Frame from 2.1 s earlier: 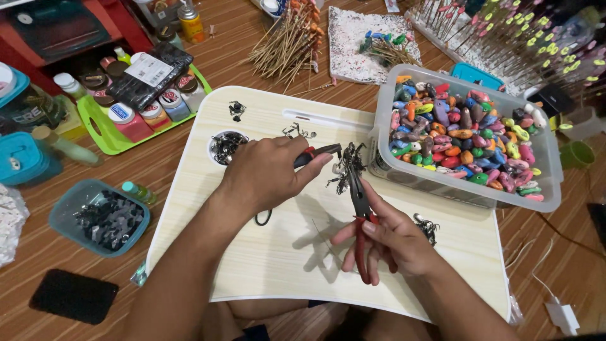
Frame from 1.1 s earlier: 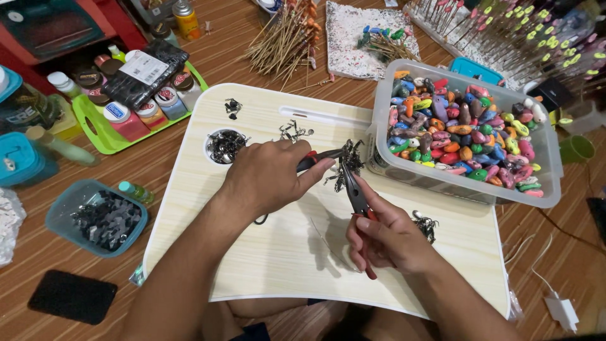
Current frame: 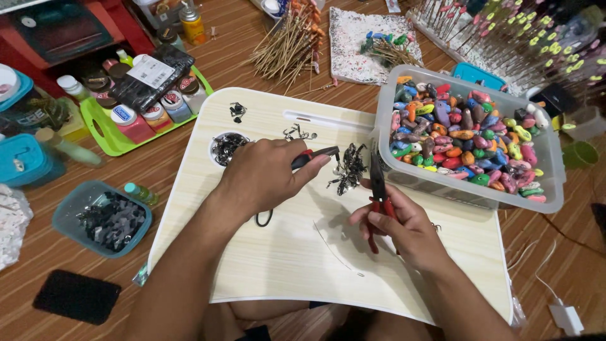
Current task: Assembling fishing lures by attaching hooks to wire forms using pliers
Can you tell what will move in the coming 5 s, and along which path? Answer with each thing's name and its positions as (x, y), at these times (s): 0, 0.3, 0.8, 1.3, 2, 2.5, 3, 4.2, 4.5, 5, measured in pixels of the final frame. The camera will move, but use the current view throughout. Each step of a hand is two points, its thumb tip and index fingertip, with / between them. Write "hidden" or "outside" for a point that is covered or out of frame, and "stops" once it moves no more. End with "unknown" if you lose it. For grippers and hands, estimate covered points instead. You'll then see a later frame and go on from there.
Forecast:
red-handled long-nose pliers: (381, 199) (379, 196) (376, 198) (365, 214) (363, 211) (371, 214) (368, 210) (371, 199) (379, 198) (395, 165)
black and red handled pliers: (309, 156) (309, 157) (310, 159) (308, 156) (314, 163) (312, 158) (306, 157) (230, 140) (276, 146) (343, 177)
left hand: (322, 160)/(299, 164) (323, 161)/(300, 166) (322, 164)/(298, 168) (322, 160)/(294, 160) (330, 167)/(300, 165) (326, 164)/(301, 163) (319, 161)/(297, 162) (236, 149)/(209, 150) (278, 155)/(267, 152) (340, 186)/(335, 174)
right hand: (374, 216)/(364, 182) (372, 209)/(363, 179) (371, 210)/(362, 180) (372, 226)/(357, 180) (358, 235)/(353, 176) (374, 239)/(361, 179) (370, 237)/(358, 182) (366, 218)/(361, 183) (368, 214)/(363, 192) (379, 172)/(377, 152)

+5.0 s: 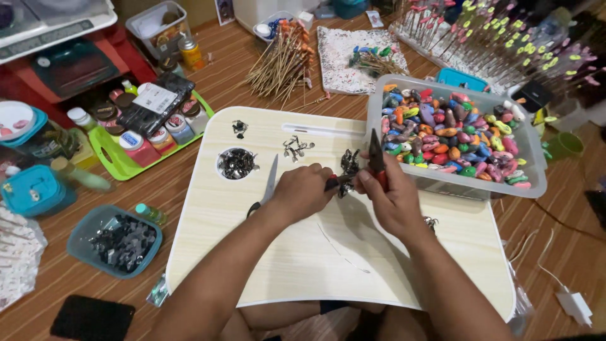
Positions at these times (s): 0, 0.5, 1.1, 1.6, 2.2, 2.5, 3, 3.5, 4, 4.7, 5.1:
red-handled long-nose pliers: (378, 166) (370, 178) (377, 186) (379, 183) (374, 180) (376, 177) (376, 175) (374, 176) (374, 177) (387, 176) (379, 182)
black and red handled pliers: (334, 182) (328, 179) (319, 165) (328, 171) (325, 168) (327, 170) (328, 169) (327, 171) (327, 171) (322, 167) (321, 166)
left hand: (332, 191)/(327, 180) (325, 191)/(321, 184) (323, 179)/(325, 169) (344, 177)/(343, 171) (341, 176)/(339, 168) (343, 176)/(340, 170) (342, 177)/(341, 172) (342, 179)/(340, 173) (341, 180)/(340, 174) (340, 178)/(336, 171) (338, 180)/(334, 173)
right hand: (364, 173)/(361, 155) (356, 179)/(356, 163) (358, 177)/(356, 167) (355, 182)/(358, 166) (349, 188)/(354, 170) (354, 185)/(353, 177) (351, 190)/(354, 172) (351, 188)/(353, 179) (352, 190)/(351, 174) (363, 183)/(366, 176) (353, 192)/(356, 176)

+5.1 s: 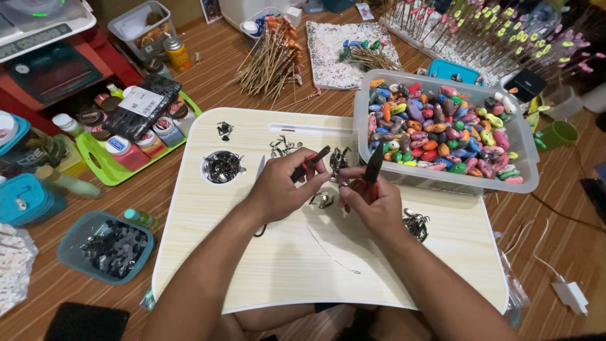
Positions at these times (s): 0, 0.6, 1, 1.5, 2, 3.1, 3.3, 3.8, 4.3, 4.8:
red-handled long-nose pliers: (370, 179) (379, 193) (378, 195) (374, 197) (362, 176) (340, 219) (338, 218) (338, 216) (348, 211) (349, 206)
black and red handled pliers: (308, 166) (313, 174) (318, 181) (313, 182) (299, 172) (278, 174) (278, 174) (284, 177) (280, 170) (271, 164)
small dark fishing hook assembly: (336, 180) (347, 184) (348, 181) (343, 181) (329, 175) (305, 176) (307, 177) (313, 178) (309, 169) (298, 165)
left hand: (326, 180)/(322, 173) (324, 181)/(326, 176) (318, 187)/(325, 178) (317, 189)/(315, 186) (307, 177)/(291, 177) (291, 178)/(269, 178) (294, 179)/(270, 177) (300, 180)/(276, 181) (293, 172)/(274, 180) (281, 166)/(268, 172)
right hand: (344, 191)/(346, 174) (358, 184)/(357, 185) (357, 185)/(358, 186) (352, 188)/(354, 188) (348, 188)/(348, 175) (346, 223)/(327, 192) (343, 221)/(325, 190) (332, 237)/(322, 183) (353, 227)/(336, 181) (353, 224)/(339, 176)

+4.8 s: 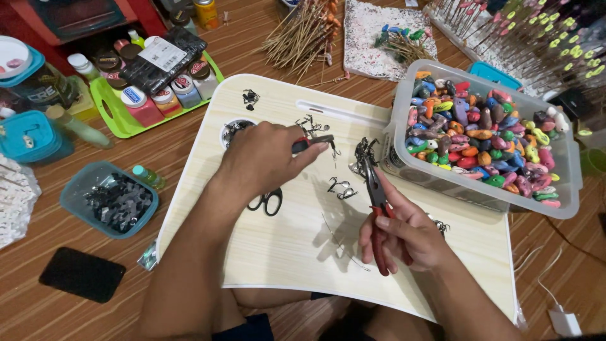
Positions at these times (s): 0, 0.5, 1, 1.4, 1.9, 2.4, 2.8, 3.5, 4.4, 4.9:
red-handled long-nose pliers: (380, 203) (393, 188) (413, 181) (416, 187) (415, 203) (408, 218) (416, 223) (412, 217) (355, 208) (359, 205)
black and red handled pliers: (305, 144) (240, 130) (340, 176) (356, 179) (363, 185) (362, 175) (358, 183) (354, 183) (311, 152) (321, 161)
small dark fishing hook assembly: (337, 185) (337, 185) (351, 190) (362, 194) (377, 200) (377, 197) (389, 191) (386, 189) (343, 159) (352, 162)
left hand: (317, 148)/(299, 151) (249, 138)/(225, 141) (337, 183)/(331, 174) (347, 184)/(363, 168) (371, 194)/(380, 181) (377, 187)/(379, 173) (361, 192)/(357, 185) (362, 193)/(352, 186) (326, 158)/(300, 163) (335, 169)/(309, 170)
right hand: (382, 222)/(374, 169) (393, 206)/(393, 157) (398, 198)/(411, 151) (401, 194)/(401, 170) (381, 205)/(386, 199) (385, 200)/(388, 201) (399, 198)/(402, 201) (393, 195)/(397, 198) (353, 222)/(354, 170) (359, 218)/(359, 169)

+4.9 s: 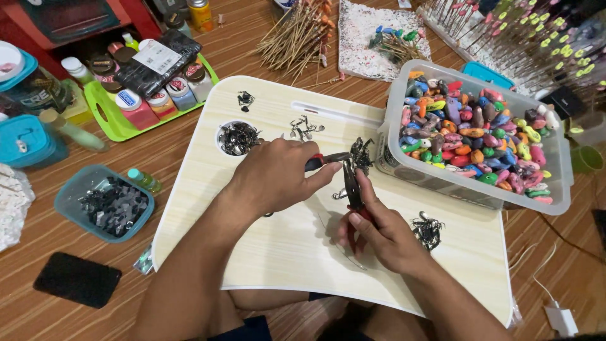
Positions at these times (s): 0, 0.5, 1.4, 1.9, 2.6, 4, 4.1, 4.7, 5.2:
red-handled long-nose pliers: (356, 204) (371, 207) (363, 214) (363, 212) (381, 194) (387, 190) (388, 189) (409, 180) (397, 197)
black and red handled pliers: (318, 161) (329, 164) (312, 152) (303, 148) (226, 127) (230, 94) (235, 94) (340, 193) (349, 172)
small dark fishing hook assembly: (348, 162) (363, 163) (343, 158) (333, 155) hidden hidden hidden hidden hidden
left hand: (332, 169)/(306, 170) (348, 169)/(322, 169) (331, 155)/(304, 156) (319, 151)/(299, 151) (237, 139)/(213, 143) (241, 99)/(227, 97) (246, 100)/(234, 99) (341, 202)/(334, 192) (361, 184)/(354, 181)
right hand: (356, 216)/(355, 169) (375, 217)/(373, 172) (363, 223)/(358, 172) (365, 221)/(362, 170) (378, 206)/(383, 157) (381, 207)/(372, 186) (381, 205)/(371, 182) (395, 191)/(393, 174) (360, 197)/(374, 186)

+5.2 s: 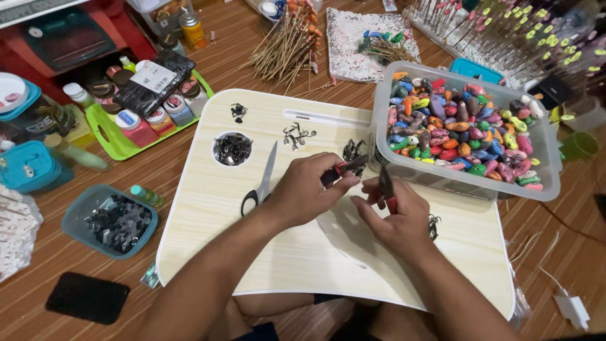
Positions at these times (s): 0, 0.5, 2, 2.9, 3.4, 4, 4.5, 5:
red-handled long-nose pliers: (388, 192) (383, 180) (366, 176) (359, 177) (394, 165) (427, 150) (418, 155) (388, 165)
black and red handled pliers: (339, 171) (337, 170) (296, 155) (246, 139) (223, 140) (347, 169) (331, 165) (328, 151)
small dark fishing hook assembly: hidden (359, 174) (325, 158) (272, 139) hidden hidden hidden hidden
left hand: (351, 181)/(344, 180) (355, 178)/(348, 179) (309, 156)/(289, 157) (257, 140)/(240, 150) (230, 152)/(206, 157) (343, 175)/(344, 168) (342, 175)/(343, 167) (341, 162)/(337, 166)
right hand: (353, 195)/(365, 183) (358, 171)/(362, 172) (354, 184)/(348, 165) (353, 187)/(344, 162) (386, 174)/(377, 148) (414, 156)/(408, 137) (405, 160)/(399, 145) (370, 180)/(372, 165)

